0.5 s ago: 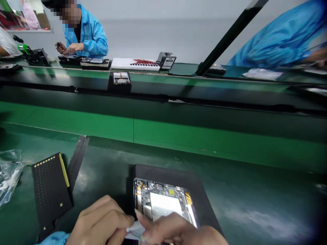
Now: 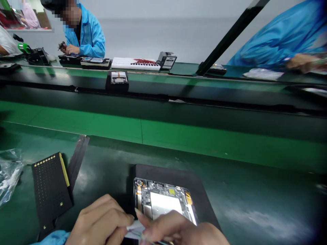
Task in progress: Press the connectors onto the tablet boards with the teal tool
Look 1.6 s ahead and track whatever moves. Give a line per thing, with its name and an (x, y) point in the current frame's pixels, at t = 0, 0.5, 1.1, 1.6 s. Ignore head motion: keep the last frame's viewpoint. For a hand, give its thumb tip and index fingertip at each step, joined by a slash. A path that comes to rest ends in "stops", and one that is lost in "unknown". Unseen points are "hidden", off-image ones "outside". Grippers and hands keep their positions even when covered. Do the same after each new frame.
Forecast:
teal tweezers: hidden (227, 206) (190, 175) (195, 173)
small white backing paper: hidden (117, 195) (102, 152) (102, 152)

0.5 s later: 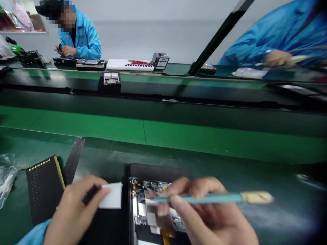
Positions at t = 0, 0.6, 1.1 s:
teal tweezers: (209, 199) (180, 171) (184, 170)
small white backing paper: (111, 195) (96, 153) (96, 153)
left hand: (106, 187)/(106, 191) (140, 207)/(142, 192) (140, 206)/(149, 199)
right hand: (173, 188)/(188, 190) (166, 167)/(172, 173) (171, 165)/(175, 172)

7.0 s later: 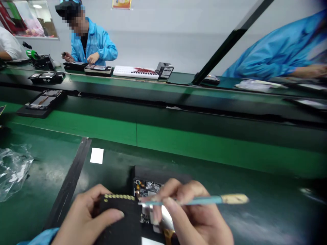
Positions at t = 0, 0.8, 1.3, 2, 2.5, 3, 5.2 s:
teal tweezers: hidden (170, 172) (169, 174) (174, 186) (175, 191) (175, 192) hidden
black and yellow sticker sheet: (121, 221) (98, 200) stops
left hand: (120, 211)/(114, 211) (138, 213)/(139, 203) unknown

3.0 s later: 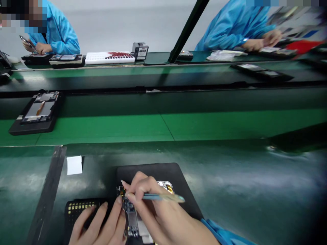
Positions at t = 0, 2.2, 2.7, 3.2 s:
teal tweezers: (156, 197) hidden hidden (195, 116)
black and yellow sticker sheet: (79, 216) (79, 216) (79, 216) (86, 229)
open tablet on black foam tray: (148, 218) hidden hidden (150, 116)

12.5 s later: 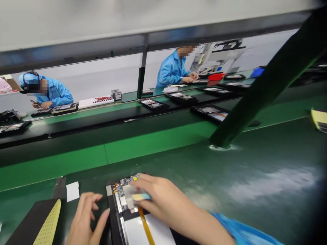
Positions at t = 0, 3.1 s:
teal tweezers: (143, 197) (124, 180)
right hand: (140, 198)/(129, 193) (120, 186)/(117, 188)

